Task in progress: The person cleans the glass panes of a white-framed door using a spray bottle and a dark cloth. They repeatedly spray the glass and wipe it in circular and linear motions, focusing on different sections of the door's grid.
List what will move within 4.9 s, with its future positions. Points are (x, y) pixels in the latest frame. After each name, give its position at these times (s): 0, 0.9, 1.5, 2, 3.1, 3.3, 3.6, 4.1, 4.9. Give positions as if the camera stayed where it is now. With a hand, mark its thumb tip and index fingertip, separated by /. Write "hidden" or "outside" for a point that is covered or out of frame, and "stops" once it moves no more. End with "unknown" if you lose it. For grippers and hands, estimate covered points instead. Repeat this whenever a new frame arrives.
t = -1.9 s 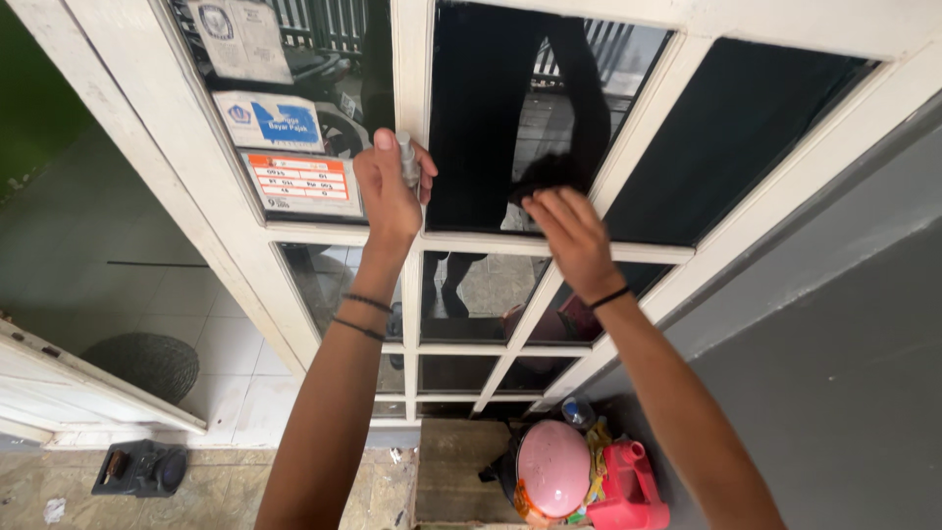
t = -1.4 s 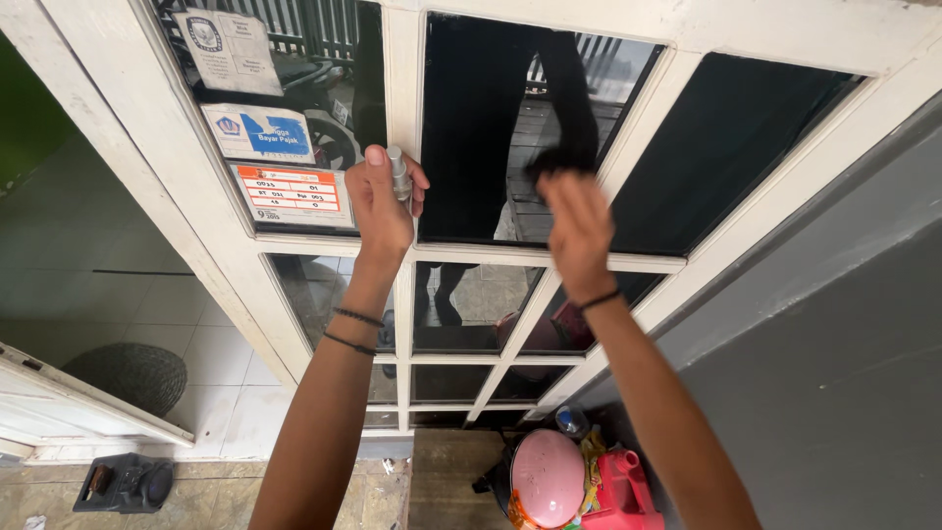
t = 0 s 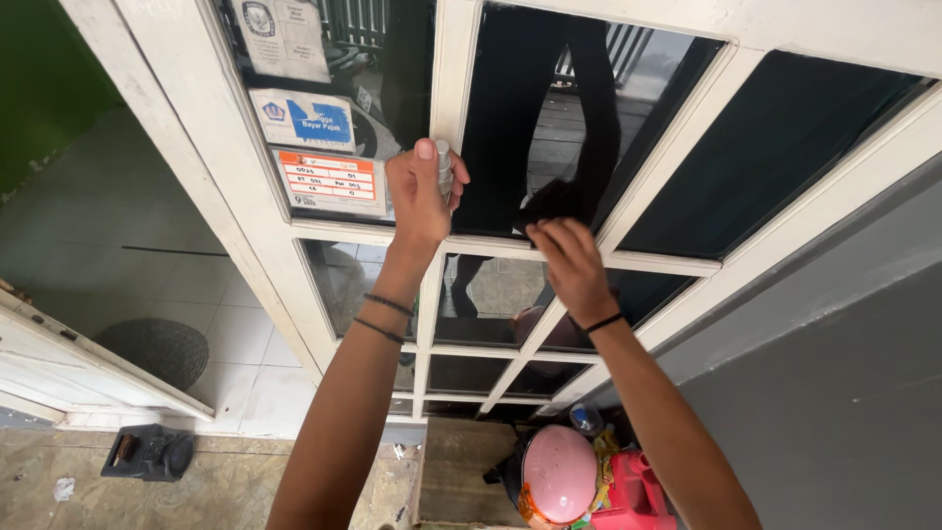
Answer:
dark cloth: (542, 221) (514, 145) (471, 192) (476, 213) (582, 221) (615, 136) (597, 181) (568, 240) (542, 220)
right hand: (540, 241)/(527, 225) (510, 182)/(494, 156) (471, 226)/(454, 209) (484, 249)/(465, 233) (595, 251)/(573, 236) (632, 164)/(613, 140) (612, 207)/(599, 183) (573, 260)/(565, 238) (535, 224)/(551, 208)

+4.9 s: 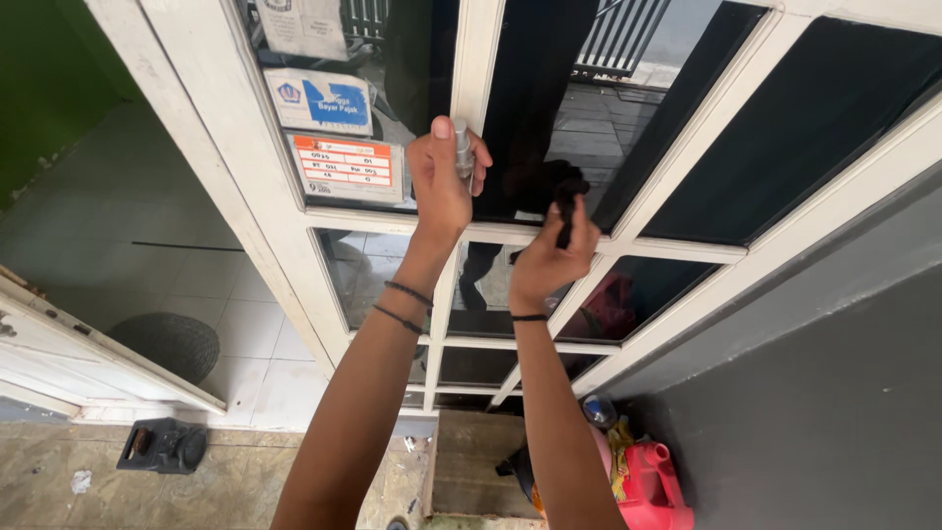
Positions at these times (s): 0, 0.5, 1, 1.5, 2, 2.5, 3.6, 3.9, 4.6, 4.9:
dark cloth: (567, 206) (496, 216) (580, 221) (590, 109) (509, 222) (566, 88) (496, 203) (566, 112) (594, 112) (598, 119)
right hand: (559, 211)/(576, 194) (495, 229)/(486, 205) (595, 243)/(572, 224) (602, 140)/(588, 95) (520, 249)/(499, 221) (566, 120)/(558, 81) (503, 230)/(482, 208) (570, 132)/(561, 112) (602, 128)/(594, 122) (610, 143)/(592, 113)

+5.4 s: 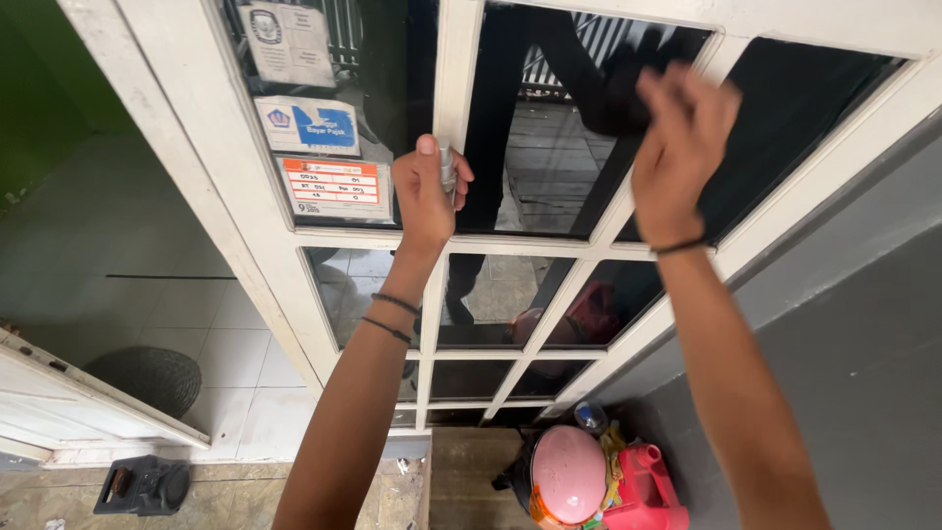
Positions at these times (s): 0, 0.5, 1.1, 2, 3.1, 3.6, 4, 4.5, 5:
small spray bottle with green label: (447, 174) (450, 173) (443, 193) (429, 374) (602, 276) (605, 283) (618, 246) (688, 38) outside
dark cloth: (642, 97) (566, 231) (512, 258) (458, 345) (383, 76) (384, 36) (386, 67) (377, 75) (376, 37)
left hand: (421, 134)/(465, 179) (425, 140)/(467, 181) (414, 154)/(460, 197) (457, 353)/(455, 345) (421, 100)/(404, 63) (403, 72)/(403, 35) (414, 89)/(404, 60) (411, 103)/(401, 77) (399, 59)/(388, 32)
right hand: (664, 114)/(647, 91) (572, 246)/(559, 222) (509, 246)/(513, 224) (481, 352)/(470, 325) (641, 232)/(591, 240) (637, 242)/(595, 254) (651, 202)/(606, 217) (660, 34)/(646, 54) outside

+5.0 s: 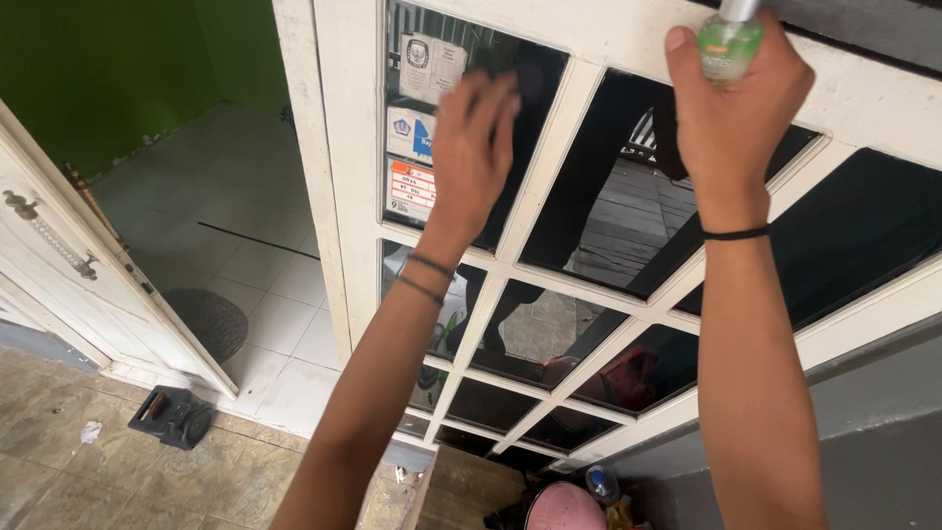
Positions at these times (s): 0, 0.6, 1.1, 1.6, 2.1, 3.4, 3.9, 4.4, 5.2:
small spray bottle with green label: (730, 41) (746, 36) (750, 39) (745, 40) (745, 45) (744, 46) (744, 38) stops
dark cloth: (499, 79) (510, 79) (497, 67) (500, 97) (503, 123) (478, 140) (481, 98) (480, 70) (503, 54)
left hand: (513, 101)/(510, 78) (524, 107)/(525, 80) (497, 90)/(497, 65) (514, 122)/(514, 101) (509, 144)/(507, 124) (481, 158)/(477, 140) (488, 118)/(483, 97) (484, 98)/(478, 76) (502, 81)/(498, 55)
right hand: (672, 40)/(690, 56) (701, 22)/(701, 47) (704, 27)/(701, 47) (712, 38)/(711, 43) (705, 36)/(711, 42) (707, 43)/(708, 48) (708, 37)/(706, 50) (705, 35)/(703, 51) (703, 31)/(701, 52)

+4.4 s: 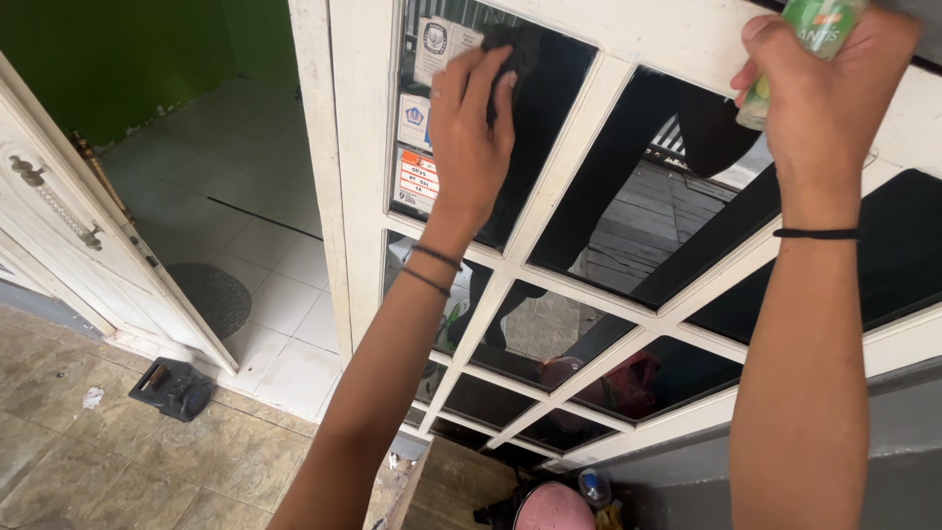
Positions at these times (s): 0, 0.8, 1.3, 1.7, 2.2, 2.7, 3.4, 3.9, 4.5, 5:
small spray bottle with green label: (808, 32) (812, 33) (808, 34) (807, 36) (765, 91) (762, 96) (806, 46) (809, 42) (814, 36) (819, 30)
dark cloth: (506, 56) (533, 39) (564, 68) (523, 179) (506, 226) (512, 208) (496, 186) (503, 168) (527, 144) (535, 127)
left hand: (508, 86)/(504, 62) (529, 69)/(528, 40) (546, 91)/(554, 63) (521, 190)/(525, 171) (503, 236)/(506, 217) (512, 218)/(511, 201) (497, 193)/(500, 172) (498, 178)/(502, 158) (517, 157)/(525, 135) (523, 142)/(536, 121)
right hand: (761, 29)/(757, 47) (760, 24)/(756, 49) (762, 24)/(760, 40) (762, 30)/(768, 29) (763, 43)/(758, 42) (772, 53)/(759, 52) (766, 44)/(767, 38) (771, 42)/(760, 39) (773, 45)/(767, 43) (767, 29)/(762, 47)

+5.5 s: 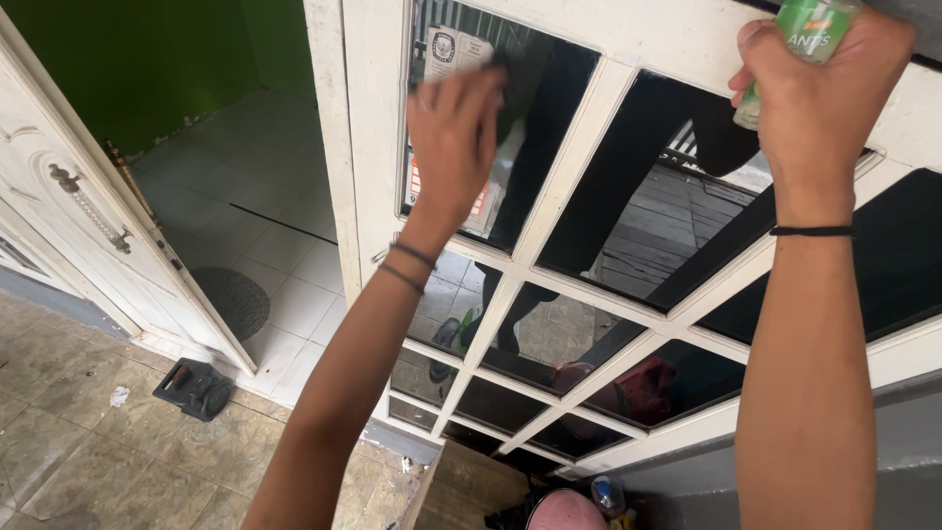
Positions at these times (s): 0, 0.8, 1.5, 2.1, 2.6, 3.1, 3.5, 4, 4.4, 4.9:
dark cloth: (489, 77) (459, 22) (489, 32) (470, 28) (567, 106) (543, 165) (564, 100) (556, 80) (524, 110) (502, 86)
left hand: (490, 104)/(497, 81) (457, 40)/(450, 12) (485, 52)/(486, 22) (465, 54)/(467, 25) (558, 132)/(564, 103) (538, 178)/(545, 153) (555, 125)/(559, 97) (553, 108)/(558, 80) (531, 143)/(534, 117) (507, 124)/(511, 99)

